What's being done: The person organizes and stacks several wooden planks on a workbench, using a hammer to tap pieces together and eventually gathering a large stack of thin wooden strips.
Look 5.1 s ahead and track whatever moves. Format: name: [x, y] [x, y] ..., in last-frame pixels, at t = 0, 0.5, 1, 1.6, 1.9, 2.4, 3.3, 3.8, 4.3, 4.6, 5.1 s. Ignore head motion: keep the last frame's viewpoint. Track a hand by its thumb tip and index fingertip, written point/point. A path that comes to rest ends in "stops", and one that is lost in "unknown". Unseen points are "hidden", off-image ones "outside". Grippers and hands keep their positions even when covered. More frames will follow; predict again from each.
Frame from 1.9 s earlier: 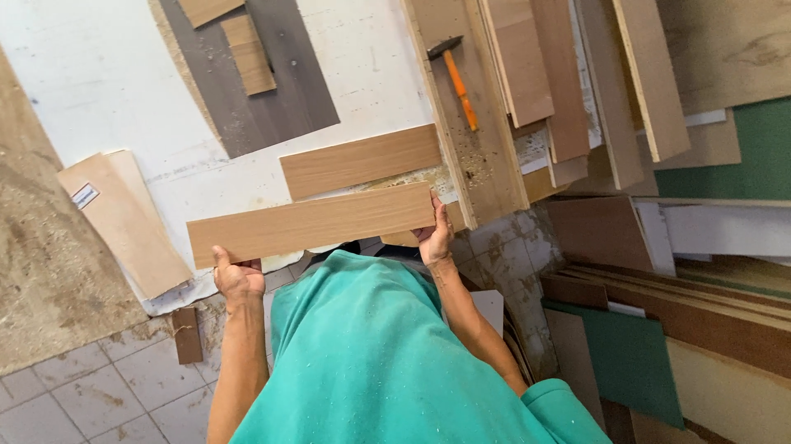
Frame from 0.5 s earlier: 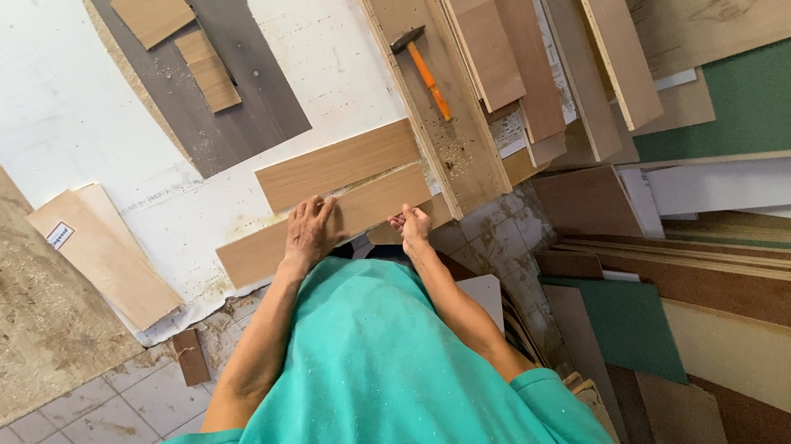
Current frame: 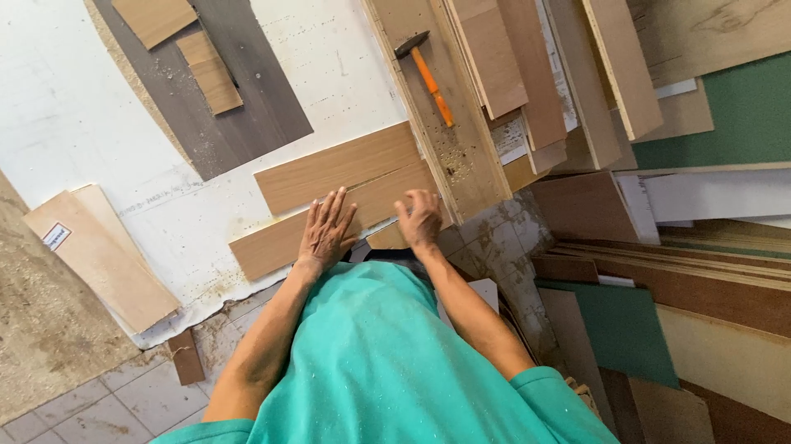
long wood-grain strip: [334, 221] [333, 216] [330, 204] [322, 189] [321, 184] [324, 185] [311, 172] [317, 173] [320, 168] [315, 163] [302, 151]
shorter wood-grain strip: [337, 169] [338, 160] [336, 147] [326, 128] [325, 127] [327, 128] [316, 114] [320, 116] [322, 114] [316, 107] [303, 90]
left hand: [355, 241]/[356, 207] [374, 219]/[366, 177] [374, 206]/[364, 167] [367, 200]/[339, 156] [360, 202]/[323, 162] [363, 181]/[341, 162] [344, 170]/[332, 149] [344, 169]/[334, 149] [358, 169]/[338, 152] [364, 164]/[336, 148] [349, 147]/[327, 133]
right hand: [399, 203]/[407, 195] [375, 211]/[382, 174] [374, 200]/[377, 156] [367, 185]/[367, 135] [364, 185]/[366, 133] [366, 180]/[364, 131] [370, 171]/[356, 122] [370, 170]/[360, 120] [367, 167]/[358, 118] [365, 161]/[356, 112] [357, 145]/[347, 93]

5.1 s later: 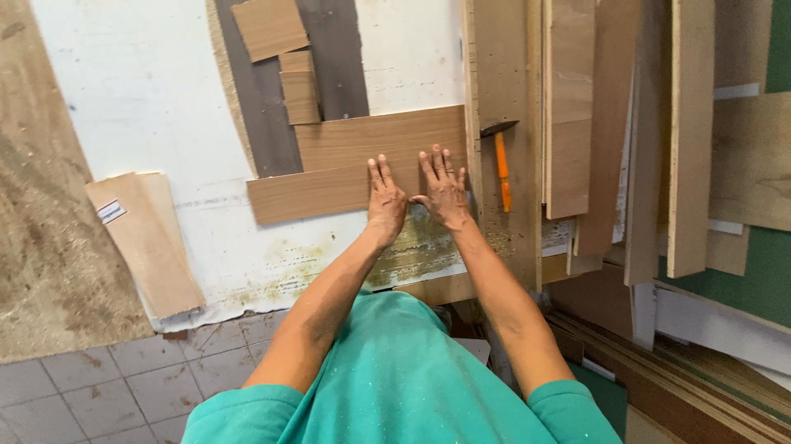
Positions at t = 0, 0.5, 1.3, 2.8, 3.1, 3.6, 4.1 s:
long wood-grain strip: [358, 190] [356, 163] [356, 98] outside outside outside [15, 142]
shorter wood-grain strip: [381, 137] [383, 111] [386, 41] outside outside hidden hidden
left hand: [403, 198]/[387, 178] [406, 175]/[385, 154] [398, 116]/[380, 95] outside outside outside [117, 207]/[14, 201]
right hand: [413, 201]/[421, 153] [410, 177]/[419, 129] [405, 114]/[415, 59] [400, 84]/[417, 51] [400, 82]/[418, 47] [398, 86]/[418, 49] [394, 90]/[411, 57]

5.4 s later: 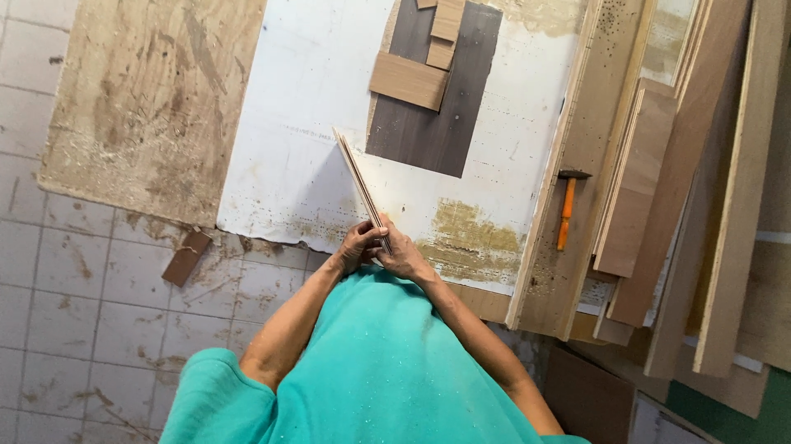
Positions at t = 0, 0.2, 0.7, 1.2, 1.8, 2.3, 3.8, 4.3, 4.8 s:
stack of thin pale wooden strips: [362, 189] [363, 187] [363, 194] [367, 198] [366, 199] [367, 200] [371, 205] [391, 196] [433, 233]
left hand: [388, 230]/[385, 222] [388, 229]/[387, 222] [382, 227]/[384, 223] [382, 232]/[384, 230] [382, 231]/[384, 229] [385, 232]/[386, 229] [388, 240]/[386, 235] [405, 244]/[401, 185] [370, 198]/[378, 157]
right hand: [373, 250]/[374, 209] [372, 249]/[377, 208] [382, 239]/[379, 217] [385, 246]/[380, 223] [383, 247]/[380, 224] [384, 248]/[380, 225] [383, 258]/[384, 230] [384, 274]/[394, 206] [412, 240]/[439, 208]

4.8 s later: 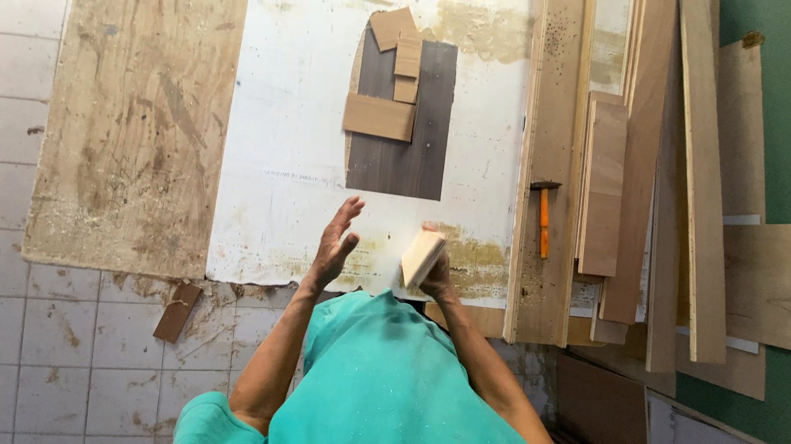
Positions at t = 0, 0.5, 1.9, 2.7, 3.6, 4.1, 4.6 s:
stack of thin pale wooden strips: [421, 259] [496, 159] [505, 81] [467, 175] [331, 232] [539, 248] [601, 240]
square wood-grain offcut: [392, 28] [392, 28] [332, 69] [298, 125] [298, 125] [285, 132] hidden
narrow wood-grain offcut: [408, 54] [408, 54] [350, 92] [251, 193] [196, 311] hidden hidden
small wood-grain offcut: [405, 90] [405, 90] [362, 125] [289, 209] [235, 347] hidden hidden
rectangular wood-grain offcut: [378, 117] [378, 117] [361, 171] [380, 255] hidden hidden hidden
left hand: [354, 237]/[358, 195] [347, 155]/[343, 130] [333, 122]/[353, 82] [304, 208]/[259, 183] [271, 276]/[238, 276] [318, 157]/[291, 127] unknown
right hand: [401, 269]/[423, 235] [453, 230]/[497, 226] [457, 225]/[500, 210] [449, 256]/[490, 242] [394, 281]/[419, 245] [461, 318]/[502, 294] [476, 297]/[470, 274]

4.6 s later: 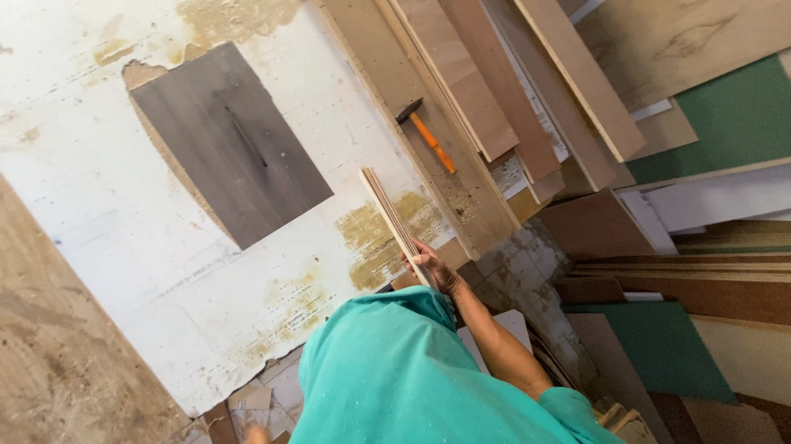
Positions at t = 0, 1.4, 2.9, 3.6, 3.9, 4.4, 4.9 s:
stack of thin pale wooden strips: [398, 229] [476, 226] [482, 229] stops
stack of plywood planks: [457, 72] [457, 72] [444, 59] [460, 49] [495, 106] [478, 161] [435, 212]
right hand: [415, 260]/[400, 240] [486, 230]/[499, 203] [483, 117]/[507, 154] [483, 107]/[507, 120] [477, 182]/[517, 171] [467, 255]/[482, 225] [421, 228]/[439, 228]

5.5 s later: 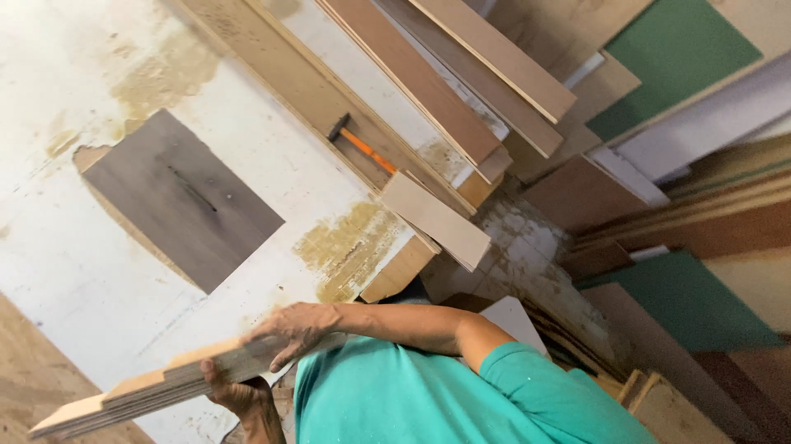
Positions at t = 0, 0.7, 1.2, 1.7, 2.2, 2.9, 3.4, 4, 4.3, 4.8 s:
stack of plywood planks: [185, 380] [233, 366] [201, 405] [153, 423] [157, 416] [157, 416] [157, 416] [157, 420] outside [147, 429]
short tan plywood plank: hidden [260, 330] [310, 251] [313, 234] [302, 216] [286, 197] [282, 193] [274, 188] stops
left hand: [211, 358]/[192, 348] [212, 354]/[221, 349] [176, 398]/[203, 414] [150, 385]/outside [326, 293]/[308, 268] [330, 232]/[299, 210] [305, 252]/[278, 230] [235, 399]/[214, 358] [211, 429]/[198, 392] [221, 393]/[200, 360]
right hand: [275, 364]/[241, 338] [291, 319]/[289, 322] [317, 235]/[308, 233] [335, 248]/[316, 225] [329, 216]/[307, 202] [314, 199]/[291, 182] [310, 194]/[286, 181] [306, 204]/[294, 177] [323, 265]/[313, 246] [329, 269]/[319, 252]

